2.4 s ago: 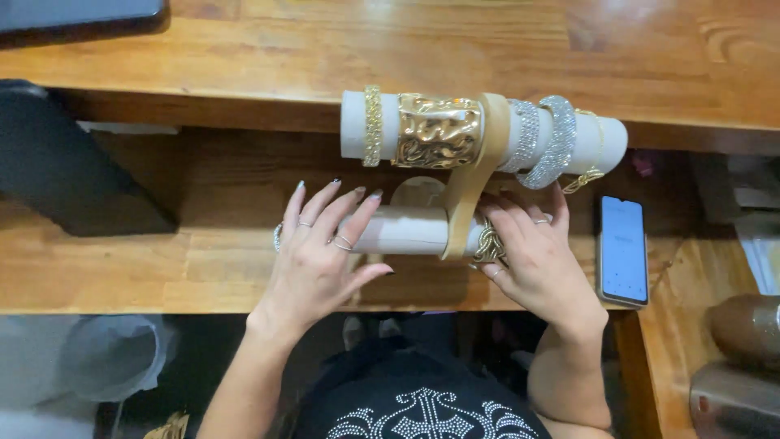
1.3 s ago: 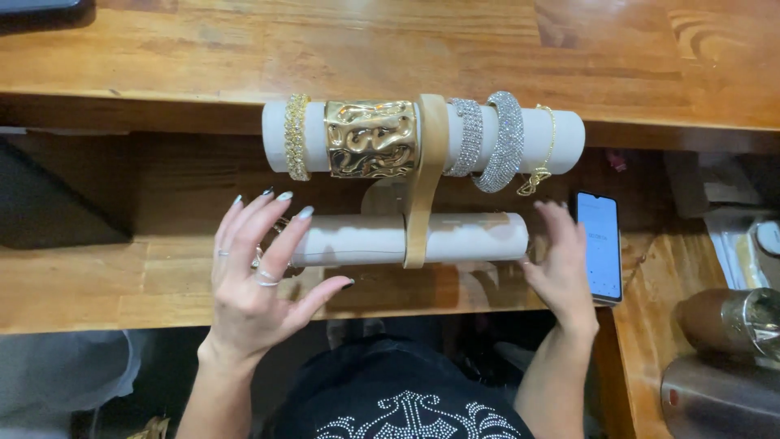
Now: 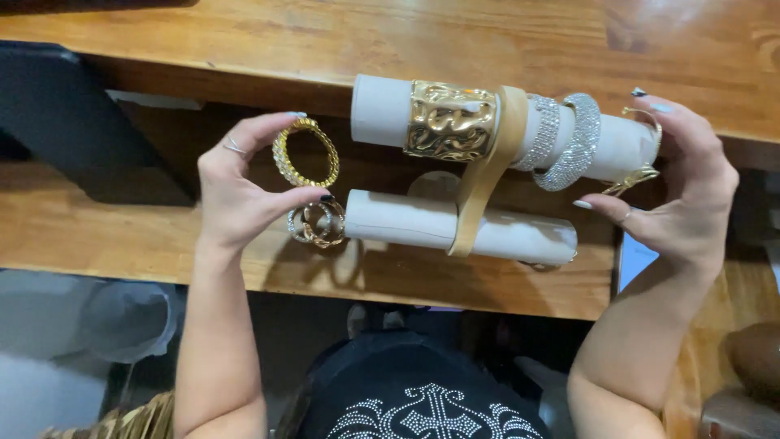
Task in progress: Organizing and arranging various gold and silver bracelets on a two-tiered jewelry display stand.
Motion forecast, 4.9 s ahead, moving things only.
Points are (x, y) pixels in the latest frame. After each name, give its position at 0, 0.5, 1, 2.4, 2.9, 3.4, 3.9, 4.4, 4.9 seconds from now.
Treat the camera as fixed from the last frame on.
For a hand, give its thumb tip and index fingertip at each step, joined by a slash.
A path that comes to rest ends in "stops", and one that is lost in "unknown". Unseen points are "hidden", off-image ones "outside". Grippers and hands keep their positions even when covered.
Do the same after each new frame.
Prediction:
gold rhinestone bracelet: (305, 154) (270, 205) (273, 212) hidden (276, 213) stops
wide hammered gold cuff: (451, 122) (451, 122) (451, 122) (348, 122) (233, 176) (243, 187) (235, 194) stops
thick silver rhinestone bangle: (578, 143) (578, 143) (578, 143) (580, 145) (573, 143) (568, 158) (574, 154) (670, 161) (556, 256)
thin gold bow bracelet: (639, 159) (653, 181) (589, 253) hidden hidden hidden hidden hidden hidden
left hand: (328, 189)/(293, 119) (283, 215)/(250, 192) (288, 225)/(253, 202) (337, 118)/(367, 96) (260, 190)/(206, 159) (268, 198)/(216, 169) (397, 172)/(358, 92) (382, 147)/(361, 95) (462, 300)/(431, 222)
right hand: (584, 210)/(656, 110) (602, 224)/(697, 143) (556, 232)/(599, 226) (524, 175)/(552, 108) (524, 170)/(552, 104) (543, 188)/(558, 98) (532, 197)/(575, 104) (606, 193)/(686, 113) (497, 283)/(600, 254)

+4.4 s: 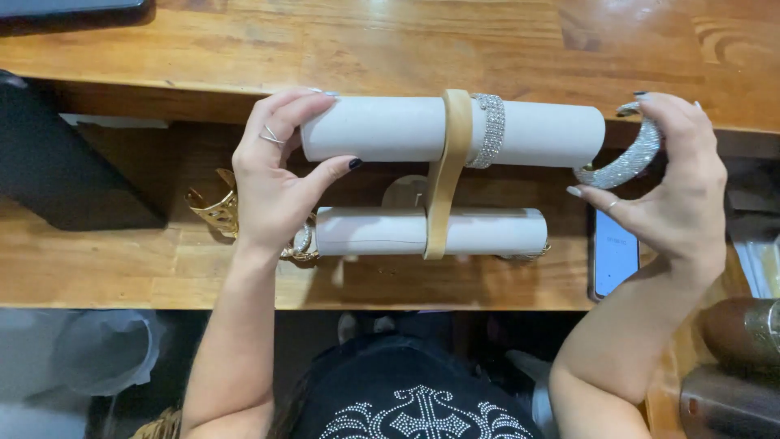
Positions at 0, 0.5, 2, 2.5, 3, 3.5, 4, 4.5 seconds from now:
flat silver rhinestone band: (490, 130) (490, 130) (490, 130) (490, 130) (490, 130) (566, 143) (583, 229) (541, 235)
thick silver rhinestone bangle: (631, 151) (530, 252) (323, 243) (348, 240) stops
left hand: (353, 154)/(328, 104) (441, 301)/(404, 227) (327, 275)/(323, 207) (352, 274)/(345, 208) (338, 203)/(285, 130) (329, 156)/(306, 97) (314, 191)/(278, 125) (326, 252)/(320, 204)
right hand: (576, 186)/(642, 104) (476, 281)/(570, 246) (478, 258)/(498, 218) (475, 257)/(496, 217) (472, 205)/(561, 121) (525, 175)/(558, 103) (567, 260)/(596, 201) (520, 271)/(537, 208)

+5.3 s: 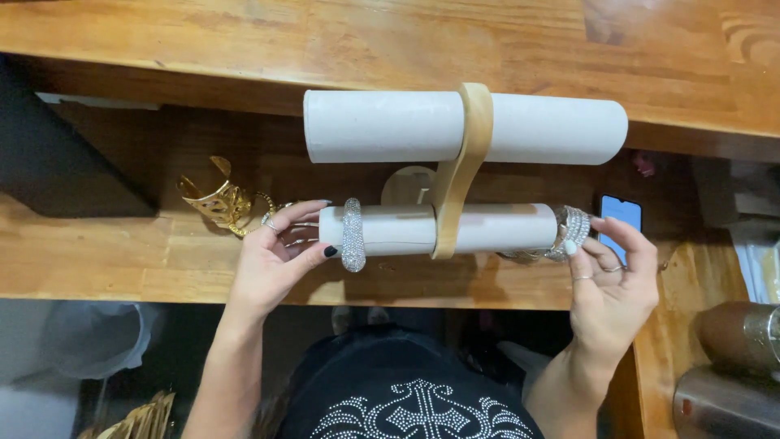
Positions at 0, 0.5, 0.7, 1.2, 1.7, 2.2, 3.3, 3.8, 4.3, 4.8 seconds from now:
wide hammered gold cuff: (213, 198) (213, 198) (213, 198) (213, 198) (213, 198) (213, 198) (213, 198) (190, 175) (274, 138) (372, 124)
flat silver rhinestone band: (573, 230) (541, 225) (544, 228) (530, 225) (491, 225) (489, 228) (478, 227) stops
left hand: (330, 248)/(324, 207) (336, 250)/(324, 203) (336, 249)/(325, 204) (336, 249)/(323, 204) (342, 247)/(324, 198) (334, 254)/(322, 206) (248, 215)/(217, 185) (193, 193)/(181, 200) (254, 174)/(251, 185) (348, 156)/(294, 110)
right hand: (574, 245)/(610, 223) (561, 213)/(565, 193) (562, 230)/(548, 196) (537, 244)/(510, 202) (518, 242)/(509, 206) (469, 248)/(486, 204) (486, 263)/(520, 208) (487, 249)/(508, 214) (493, 239)/(515, 210) (481, 238)/(509, 205)

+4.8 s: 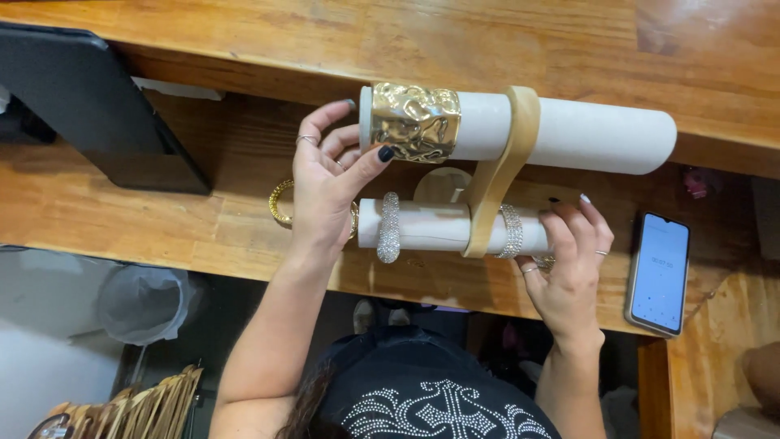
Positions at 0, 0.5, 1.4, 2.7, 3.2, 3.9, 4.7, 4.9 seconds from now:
wide hammered gold cuff: (414, 122) (454, 126) (443, 125) stops
thin gold bow bracelet: hidden hidden hidden (686, 146) (626, 153) (598, 151) (549, 145) (549, 145)
left hand: (390, 151)/(343, 106) (426, 157)/(385, 117) (315, 243)/(288, 200) (353, 232)/(342, 186) (364, 227)/(370, 193) (365, 228)/(370, 195) (344, 240)/(333, 190) (334, 248)/(317, 200)
right hand: (511, 244)/(542, 213) (510, 246)/(542, 213) (622, 252)/(621, 240) (727, 119)/(726, 125) (642, 135)/(652, 136) (586, 182)/(607, 95) (662, 199)/(746, 132) (714, 253)/(713, 251)

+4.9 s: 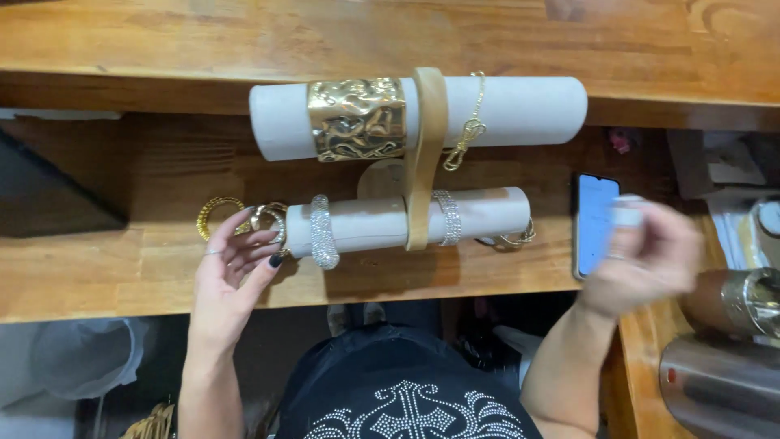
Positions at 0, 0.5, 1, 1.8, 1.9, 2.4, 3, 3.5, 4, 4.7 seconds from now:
gold rhinestone bracelet: (221, 219) (221, 219) (221, 219) (221, 219) (221, 219) (223, 220) (279, 233) (309, 233) stops
gold multi-strand knot bracelet: (518, 237) (539, 214) (516, 214) (472, 221) stops
left hand: (275, 262)/(248, 214) (295, 266)/(263, 212) (305, 263)/(281, 211) (300, 268)/(257, 194) (277, 262)/(226, 203) (224, 245)/(221, 238) (297, 263)/(272, 237) (325, 270)/(311, 204) (337, 266)/(323, 205) (343, 277)/(322, 207)
right hand: (638, 210)/(637, 208) (543, 236)/(545, 229) (528, 223)/(527, 199) (472, 257)/(486, 194) (477, 260)/(496, 197) (491, 256)/(514, 209) (485, 245)/(509, 201) (477, 243)/(507, 202) (481, 253)/(507, 203) (491, 259)/(501, 255)

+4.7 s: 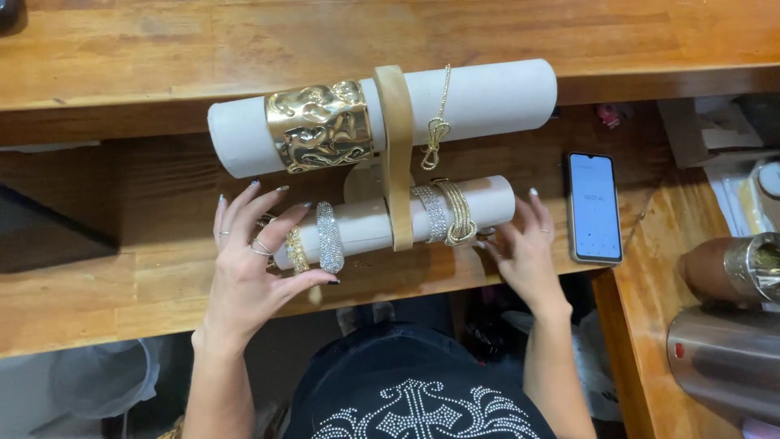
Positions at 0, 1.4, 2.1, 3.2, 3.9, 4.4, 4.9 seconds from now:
thick silver rhinestone bangle: (484, 238) (551, 98) (545, 91) (549, 99) stops
twisted rose-gold bracelet: hidden hidden hidden hidden hidden (265, 240) (188, 255)
left hand: (333, 280)/(303, 212) (293, 261)/(285, 208) (291, 256)/(282, 206) (292, 257)/(287, 206) (287, 248)/(277, 189) (284, 267)/(269, 238) (228, 276)/(224, 276)
right hand: (486, 246)/(496, 241) (543, 128)/(573, 84) (526, 146)/(557, 40) (517, 143)/(571, 53) (541, 168)/(604, 54) unknown

